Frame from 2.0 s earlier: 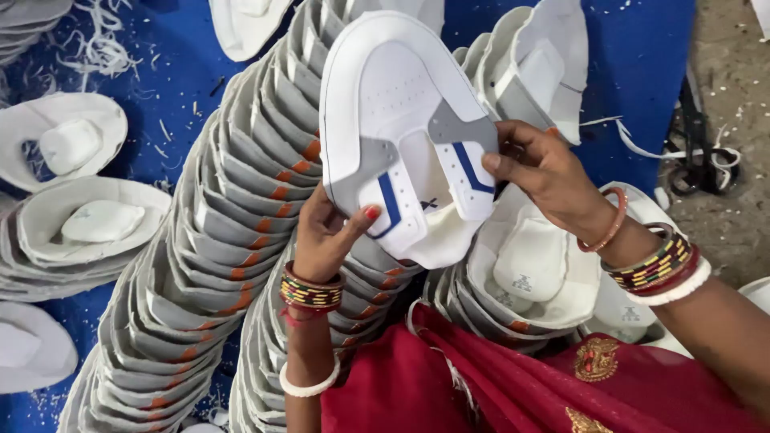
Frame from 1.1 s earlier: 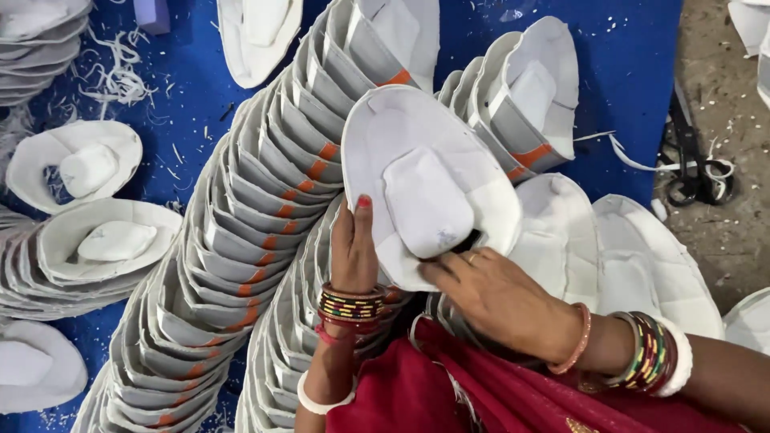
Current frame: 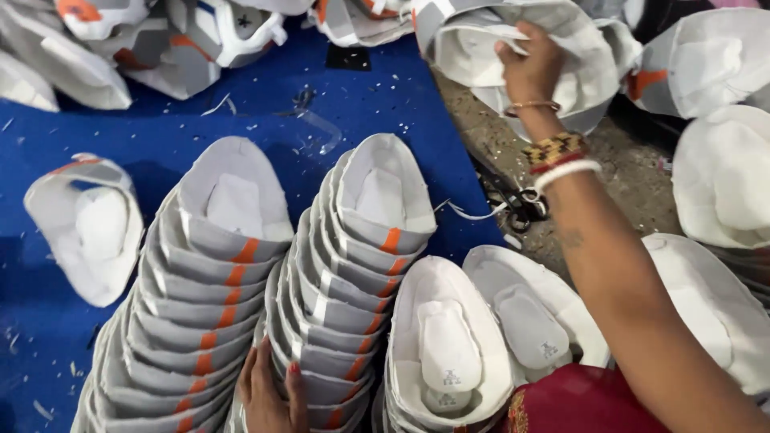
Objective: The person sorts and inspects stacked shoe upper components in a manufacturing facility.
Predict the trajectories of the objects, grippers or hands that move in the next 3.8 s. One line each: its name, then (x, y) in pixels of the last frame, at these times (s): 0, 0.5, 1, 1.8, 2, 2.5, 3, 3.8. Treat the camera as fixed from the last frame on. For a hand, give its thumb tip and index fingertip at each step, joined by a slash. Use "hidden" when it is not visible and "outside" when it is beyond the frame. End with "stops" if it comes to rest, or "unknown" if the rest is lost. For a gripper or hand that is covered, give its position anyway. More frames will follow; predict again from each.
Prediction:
white and grey shoe upper with blue stripes: (505, 46) (325, 266) (300, 331) (323, 342) (335, 346) (330, 358) (304, 360) (303, 350)
left hand: (293, 368)/(263, 342) (288, 398)/(237, 348) (294, 400)/(264, 373) (337, 411)/(303, 366) (342, 393)/(330, 370) (333, 405)/(329, 379) (291, 393)/(303, 378) (280, 400)/(300, 387)
right hand: (493, 46)/(516, 24) (367, 231)/(357, 179) (338, 357)/(308, 262) (325, 334)/(331, 276) (315, 353)/(334, 281) (360, 211)/(367, 216) outside/(326, 400) (352, 346)/(341, 346)

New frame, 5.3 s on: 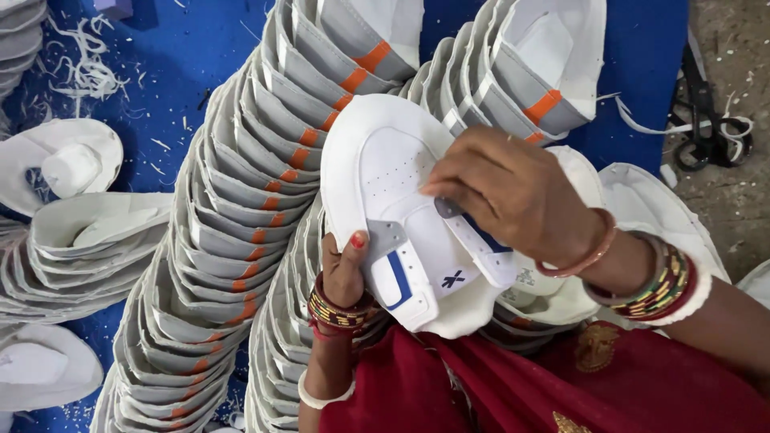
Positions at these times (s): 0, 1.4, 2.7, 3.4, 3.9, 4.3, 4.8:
white and grey shoe upper with blue stripes: (415, 216) (382, 213) (401, 181) (426, 177) (454, 163) stops
left hand: (359, 235)/(377, 222) (315, 226)/(339, 193) (352, 204)/(366, 196) (286, 227)/(343, 160) (389, 219)/(364, 171) (392, 219)/(371, 172) (394, 223)/(371, 176)
right hand: (434, 194)/(437, 181) (647, 22)/(639, 24) (413, 296)/(396, 272) (461, 293)/(444, 268) (539, 260)/(523, 228) (569, 284)/(556, 249) (557, 254)/(548, 197)

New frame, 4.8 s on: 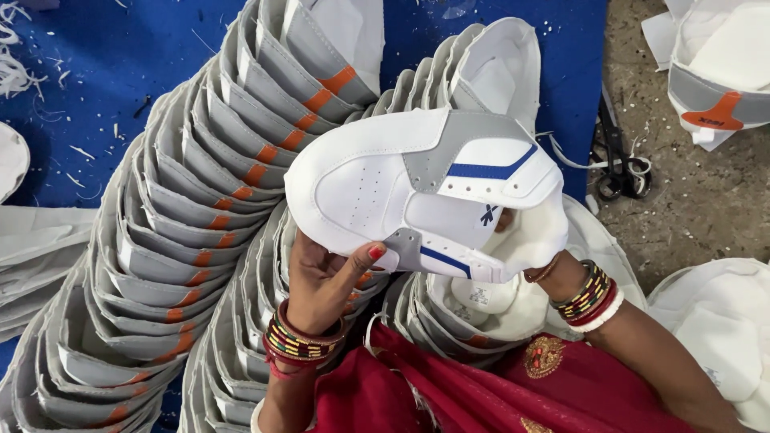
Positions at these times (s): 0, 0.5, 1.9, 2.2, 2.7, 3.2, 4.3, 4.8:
white and grey shoe upper with blue stripes: (427, 192) (424, 193) (510, 94) stops
white and grey shoe upper with blue stripes: hidden hidden outside outside (370, 164) (356, 146) (376, 156) (389, 239)
left hand: (372, 249)/(349, 203) (369, 249)/(349, 204) (327, 232)/(315, 208) (351, 229)/(352, 201) (287, 234)/(297, 195) (336, 251)/(279, 184) (354, 267)/(292, 194) (373, 264)/(355, 209)
right hand: (513, 283)/(504, 231) (485, 257)/(484, 178) outside outside (478, 152)/(438, 116) (456, 209)/(433, 150) (447, 206)/(425, 171) (440, 206)/(437, 156)

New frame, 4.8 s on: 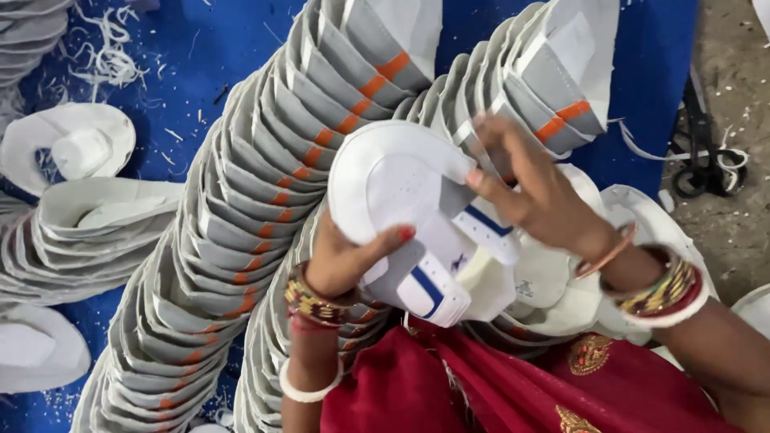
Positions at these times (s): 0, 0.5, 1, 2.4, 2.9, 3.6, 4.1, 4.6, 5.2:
white and grey shoe upper with blue stripes: (419, 223) (403, 209) (420, 208) (418, 218) (442, 179) (410, 202) outside (669, 304) (702, 289)
left hand: (402, 247)/(388, 192) (376, 222)/(389, 192) (371, 233)/(389, 206) (348, 213)/(363, 193) (344, 223)/(297, 173) (303, 202)/(342, 176) (378, 184)/(371, 154) (356, 197)/(347, 166) (379, 203)/(373, 173)
right hand: (471, 190)/(474, 137) (349, 132)/(371, 25) (385, 103)/(394, 33) (461, 170)/(450, 162) (500, 242)/(488, 179) (477, 302)/(450, 281) (672, 329)/(667, 340) (618, 368)/(610, 370) outside

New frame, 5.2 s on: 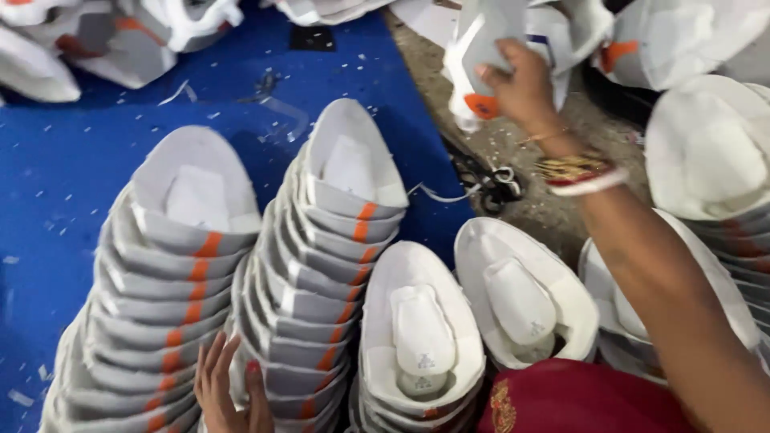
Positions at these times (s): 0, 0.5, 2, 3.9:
white and grey shoe upper with blue stripes: (499, 58) (217, 355) (258, 354) (303, 351)
left hand: (251, 361)/(232, 339) (218, 401)/(240, 353) (289, 390)/(237, 366) (269, 420)/(264, 394)
right hand: (478, 76)/(482, 56) (338, 306)/(306, 276) (355, 318)/(338, 273) (599, 320)/(600, 294)

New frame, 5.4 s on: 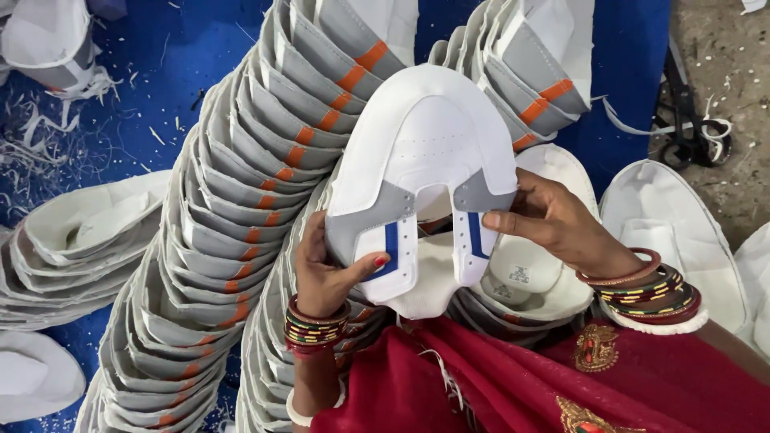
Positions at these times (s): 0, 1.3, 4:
white and grey shoe upper with blue stripes: (421, 190) (387, 205) outside
left hand: (384, 258)/(352, 212) (292, 217)/(336, 184) unknown
right hand: (491, 220)/(477, 186) (437, 317)/(418, 284) outside

